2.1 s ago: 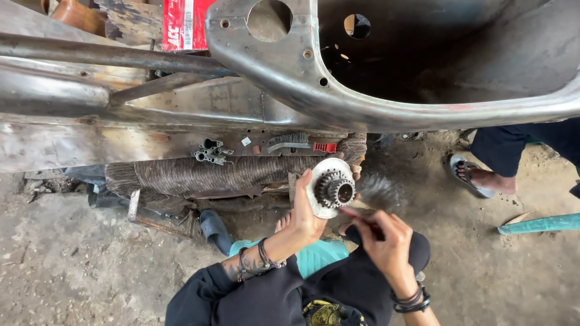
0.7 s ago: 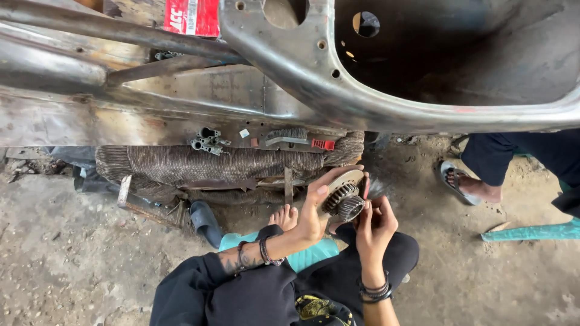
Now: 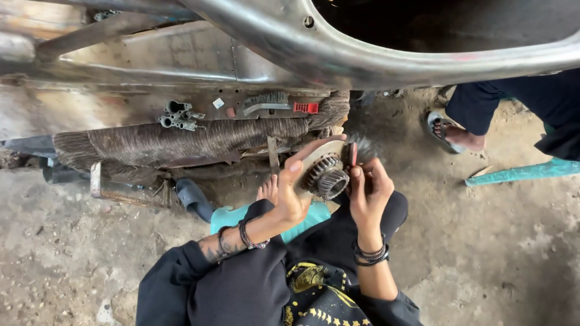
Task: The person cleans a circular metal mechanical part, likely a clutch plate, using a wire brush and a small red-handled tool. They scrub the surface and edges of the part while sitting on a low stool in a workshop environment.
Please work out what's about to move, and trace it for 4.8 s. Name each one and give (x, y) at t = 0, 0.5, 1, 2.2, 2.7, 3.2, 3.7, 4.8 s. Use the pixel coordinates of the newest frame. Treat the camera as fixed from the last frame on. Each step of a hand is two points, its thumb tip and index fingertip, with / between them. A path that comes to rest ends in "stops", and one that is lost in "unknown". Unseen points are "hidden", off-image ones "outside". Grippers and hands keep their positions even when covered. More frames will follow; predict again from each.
round metal clutch plate with gear: (323, 171) (338, 189) (345, 186) (342, 193) (335, 177) (336, 179) (319, 165) (340, 167)
small red-handled brush: (353, 158) (350, 176) (339, 185) (363, 185) (347, 191) (358, 171) (329, 195) (337, 205)
left hand: (299, 163)/(338, 139) (335, 171)/(356, 166) (348, 153)/(350, 150) (329, 173)/(350, 178) (319, 162)/(350, 156) (307, 159)/(344, 145) (295, 142)/(323, 139) (327, 155)/(338, 131)
right hand: (357, 168)/(355, 182) (353, 173)/(364, 170) (346, 179)/(361, 176) (370, 193)/(370, 187) (354, 196)/(354, 195) (360, 180)/(356, 177) (336, 201)/(334, 199) (340, 209)/(341, 203)

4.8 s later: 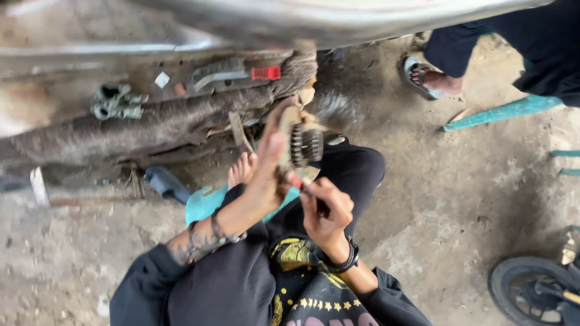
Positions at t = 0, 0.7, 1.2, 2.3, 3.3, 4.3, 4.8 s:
round metal clutch plate with gear: (297, 145) (292, 156) (288, 150) (286, 156) (294, 154) (248, 147) (236, 150)
small red-handled brush: (301, 185) (368, 190) (367, 166) (347, 176) (316, 163) (280, 122) (200, 170)
left hand: (278, 136)/(293, 100) (273, 133)/(303, 119) (263, 128)/(297, 110) (262, 139)/(294, 119) (274, 139)/(302, 118) (213, 128)/(242, 123) (209, 135)/(230, 103)
right hand: (304, 189)/(306, 182) (319, 189)/(313, 185) (338, 170)/(334, 174) (324, 177)/(324, 170) (333, 164)/(332, 167) (326, 111)/(311, 117) (249, 183)/(273, 126)

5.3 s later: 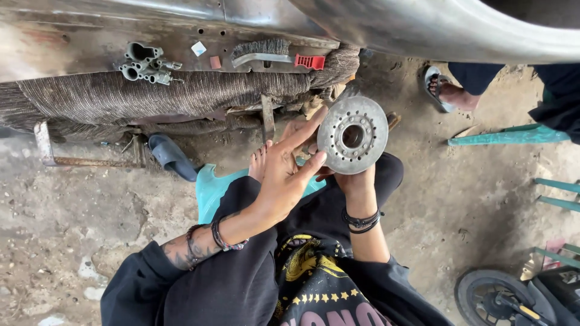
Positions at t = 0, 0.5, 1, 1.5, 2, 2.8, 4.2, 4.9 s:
round metal clutch plate with gear: (353, 135) (356, 138) (246, 119) (126, 104) (113, 99) (167, 111) (193, 259) outside
small red-handled brush: (391, 121) (396, 123) (332, 105) (236, 85) (183, 52) (187, 67) stops
large wire brush with grey and red handle: (274, 57) (274, 57) (274, 57) (274, 57) (274, 57) (277, 65) (331, 150) (154, 245)
left hand: (329, 154)/(324, 107) (334, 150)/(325, 106) (208, 98)/(257, 88) (67, 109)/(130, 71) (53, 97)/(120, 70) (111, 101)/(185, 84) (261, 283)/(133, 244) outside/(106, 308)
right hand: (367, 137)/(354, 115) (378, 137)/(357, 121) (314, 123)/(330, 94) (253, 92)/(250, 89) (188, 53)/(183, 48) (285, 82)/(291, 61) (285, 151)/(317, 129) (206, 279)/(194, 257)

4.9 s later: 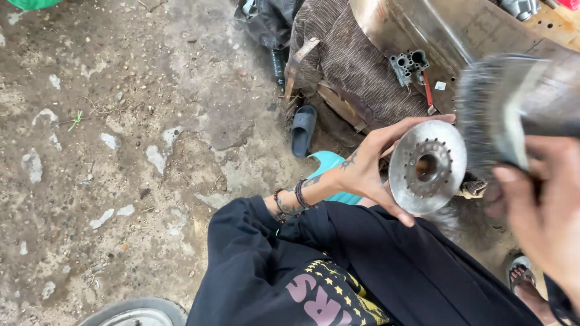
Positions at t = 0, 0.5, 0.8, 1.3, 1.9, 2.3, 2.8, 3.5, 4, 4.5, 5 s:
round metal clutch plate with gear: (428, 167) (412, 167) (402, 163) (409, 170) (405, 176) (424, 182) (405, 152) (402, 154) (399, 173) (410, 147) (560, 170)
large wire brush with grey and red handle: (503, 118) (457, 120) (441, 148) (454, 137) (446, 146) (464, 132) (417, 170) (412, 167) (416, 145) (418, 139) outside
left hand: (405, 222)/(437, 122) (402, 205)/(422, 127) (414, 207)/(425, 120) (422, 211)/(432, 122) (420, 224)/(432, 130) (426, 231)/(436, 134) (410, 214)/(432, 122) (406, 224)/(428, 125) (392, 224)/(412, 125) (409, 198)/(429, 100) (540, 215)/outside
right hand: (489, 167)/(503, 147) (450, 170)/(469, 173) (448, 183)/(460, 174) (455, 177)/(467, 179) (452, 182)/(467, 177) (459, 179)/(472, 177) (436, 203)/(446, 189) (434, 199)/(445, 193) (423, 188)/(435, 178) (436, 171)/(445, 152) outside

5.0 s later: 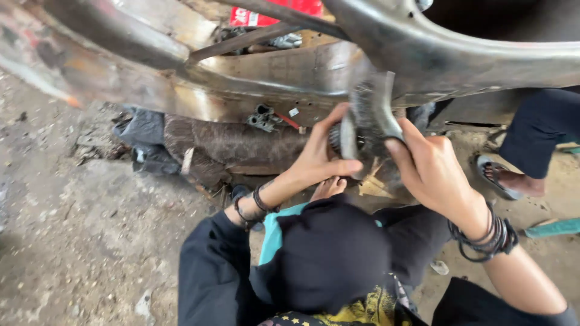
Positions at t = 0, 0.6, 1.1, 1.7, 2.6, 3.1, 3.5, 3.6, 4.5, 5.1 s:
round metal clutch plate with gear: (345, 139) (457, 145) (419, 160) (391, 158) (371, 145) (364, 180) (387, 162) (399, 164) (403, 154) (406, 153)
large wire brush with grey and red handle: (378, 110) (473, 161) (440, 174) (404, 169) (377, 166) (411, 141) (444, 152) (447, 157) (411, 173) (426, 156)
left hand: (361, 173)/(356, 108) (459, 157)/(480, 132) (417, 141)/(423, 140) (389, 138)/(387, 149) (362, 126)/(368, 142) (354, 192)/(352, 164) (374, 143)/(396, 149) (385, 143)/(396, 145) (408, 142)/(406, 155) (410, 137)/(410, 144)
right hand: (390, 147)/(395, 147) (465, 179)/(451, 190) (438, 187)/(432, 196) (406, 183)/(401, 187) (373, 172)/(366, 183) (396, 154)/(394, 171) (436, 165)/(432, 174) (440, 171)/(434, 180) (413, 185)/(409, 195) (421, 169)/(415, 180)

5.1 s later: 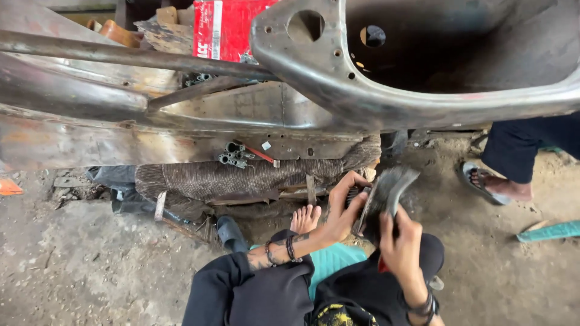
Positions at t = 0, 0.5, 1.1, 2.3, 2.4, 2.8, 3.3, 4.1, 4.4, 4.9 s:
round metal clutch plate with gear: (364, 206) (348, 210) (343, 206) (348, 204) (353, 213) (357, 217) (358, 219) (355, 214) (359, 207) (360, 217)
large wire brush with grey and red handle: (391, 197) (376, 198) (375, 195) (367, 215) (386, 200) (389, 204) (384, 211) (360, 231) (360, 227) (393, 202)
left hand: (365, 191)/(369, 194) (352, 190)/(349, 200) (347, 187)/(346, 197) (353, 189)/(350, 199) (357, 192)/(357, 203) (360, 195)/(365, 198) (370, 206)/(367, 217) (356, 192)/(358, 206) (363, 195)/(362, 204) (367, 194)/(367, 204)
right hand: (387, 213)/(383, 223) (374, 213)/(372, 223) (366, 218)/(361, 215) (363, 228)/(362, 243) (374, 218)/(375, 236) (374, 223)/(369, 243) (378, 226)/(375, 241) (357, 240)/(357, 248) (358, 236)/(361, 246) (378, 220)/(374, 237)

